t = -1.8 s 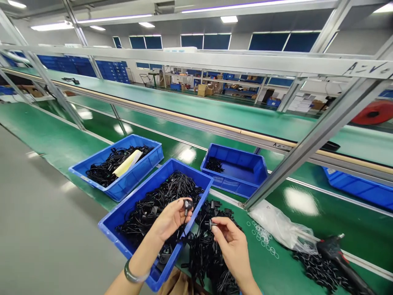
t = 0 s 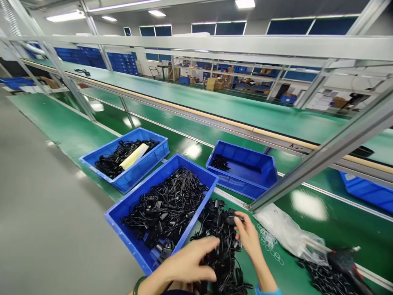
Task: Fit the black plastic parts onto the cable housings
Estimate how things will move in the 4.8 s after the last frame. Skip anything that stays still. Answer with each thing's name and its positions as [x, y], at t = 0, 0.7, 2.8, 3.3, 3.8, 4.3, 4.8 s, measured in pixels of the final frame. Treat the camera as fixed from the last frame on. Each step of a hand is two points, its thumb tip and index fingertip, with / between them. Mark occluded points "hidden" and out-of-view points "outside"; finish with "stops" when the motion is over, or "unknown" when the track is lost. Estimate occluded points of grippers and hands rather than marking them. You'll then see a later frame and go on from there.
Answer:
black housing with cable: hidden hidden [132, 199] [188, 210] [190, 207] [198, 239] [219, 266]
small black plastic cap: hidden hidden [255, 252] [239, 237] [225, 223] [224, 236] [247, 268]
small white impeller: hidden hidden [185, 203] [191, 205] [195, 206] [211, 235] [235, 267]
left hand: [211, 265]/[218, 239] [195, 211]/[193, 206] [119, 206]/[129, 193] [182, 213]/[191, 210] [193, 209]/[196, 208] [207, 241]/[212, 235] outside/[222, 263]
right hand: [238, 217]/[236, 214] [300, 256]/[302, 257] [260, 250]/[254, 249] unknown

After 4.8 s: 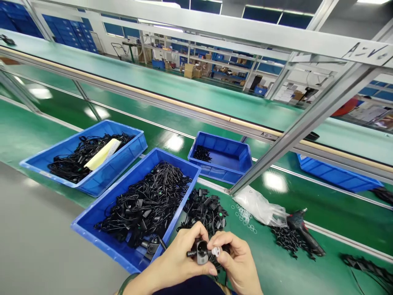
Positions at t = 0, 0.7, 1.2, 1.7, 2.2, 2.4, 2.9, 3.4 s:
black housing with cable: [202, 253] [205, 260] [207, 257] [204, 256] [202, 251] [203, 250] [206, 248] [222, 263]
small black plastic cap: [226, 249] hidden hidden hidden hidden hidden [215, 248] hidden
small white impeller: [216, 251] [210, 258] [207, 254] hidden hidden hidden hidden hidden
left hand: [219, 276]/[205, 249] [223, 284]/[211, 257] [221, 283]/[212, 247] [215, 271]/[216, 245] [212, 264]/[213, 244] [214, 262]/[217, 229] [217, 259]/[211, 248] [223, 268]/[224, 259]
right hand: [219, 255]/[214, 248] [210, 261]/[208, 255] [229, 247]/[219, 245] [208, 252]/[198, 237] [204, 252]/[198, 228] [211, 251]/[206, 222] [216, 247]/[215, 246] [230, 261]/[235, 268]

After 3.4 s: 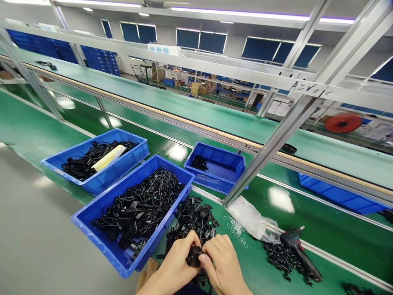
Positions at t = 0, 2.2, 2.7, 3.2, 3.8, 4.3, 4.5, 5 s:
black housing with cable: hidden hidden hidden hidden hidden [156, 190] [164, 181] [204, 206]
small black plastic cap: hidden hidden hidden hidden hidden [260, 243] [241, 228] [209, 213]
left hand: [196, 263]/[198, 254] [134, 204]/[132, 210] [160, 194]/[157, 195] [163, 198]/[167, 194] [172, 203]/[173, 204] [155, 193]/[153, 181] [158, 198]/[155, 179] [208, 227]/[202, 234]

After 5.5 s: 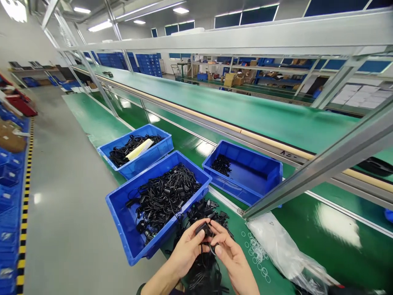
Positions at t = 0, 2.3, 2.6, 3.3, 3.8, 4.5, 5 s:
black housing with cable: hidden hidden [158, 185] [218, 241] [217, 242] hidden hidden
small black plastic cap: hidden hidden outside [233, 242] hidden hidden hidden
right hand: [216, 245]/[212, 247] [297, 289]/[298, 287] outside [234, 243]/[230, 237] [225, 241]/[228, 253] [262, 259]/[259, 264] [297, 294]/[296, 293]

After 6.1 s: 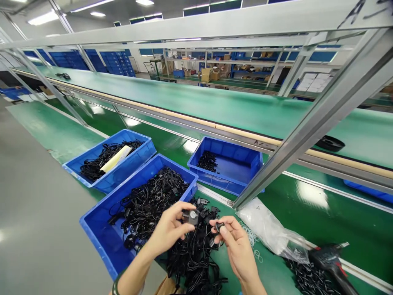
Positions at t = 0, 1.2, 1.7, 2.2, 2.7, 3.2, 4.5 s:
black housing with cable: [190, 217] [202, 235] [203, 228] hidden hidden hidden hidden
small black plastic cap: [219, 226] hidden [212, 231] hidden hidden hidden hidden
black housing with cable: hidden hidden hidden hidden hidden [186, 212] [210, 238]
small black plastic cap: hidden hidden hidden hidden hidden [256, 235] [218, 238]
left hand: [192, 226]/[193, 210] [206, 244]/[209, 228] [205, 235]/[209, 223] [180, 190]/[177, 190] unknown
right hand: [221, 226]/[218, 223] [214, 231]/[218, 243] [215, 227]/[216, 241] [281, 263]/[279, 259] [298, 263]/[301, 267] [262, 240]/[259, 236] [220, 228]/[220, 241]

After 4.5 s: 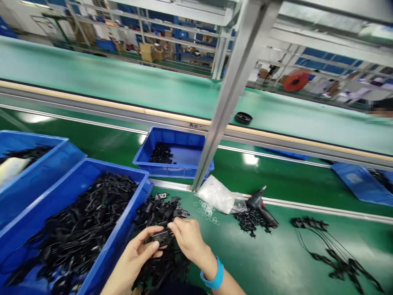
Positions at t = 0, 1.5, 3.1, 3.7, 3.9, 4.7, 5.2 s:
black housing with cable: hidden [90, 189] [149, 246] [152, 222] hidden hidden hidden
small black plastic cap: hidden [227, 215] [159, 242] hidden hidden hidden hidden
left hand: [160, 238]/[162, 228] [94, 190]/[93, 190] [154, 253]/[158, 231] [154, 227]/[153, 219] [143, 216]/[145, 208] [105, 188]/[105, 186] [94, 240]/[99, 217]
right hand: [172, 222]/[175, 235] [227, 212]/[224, 211] [160, 243]/[168, 247] [193, 218]/[197, 225] [226, 219]/[227, 221] unknown

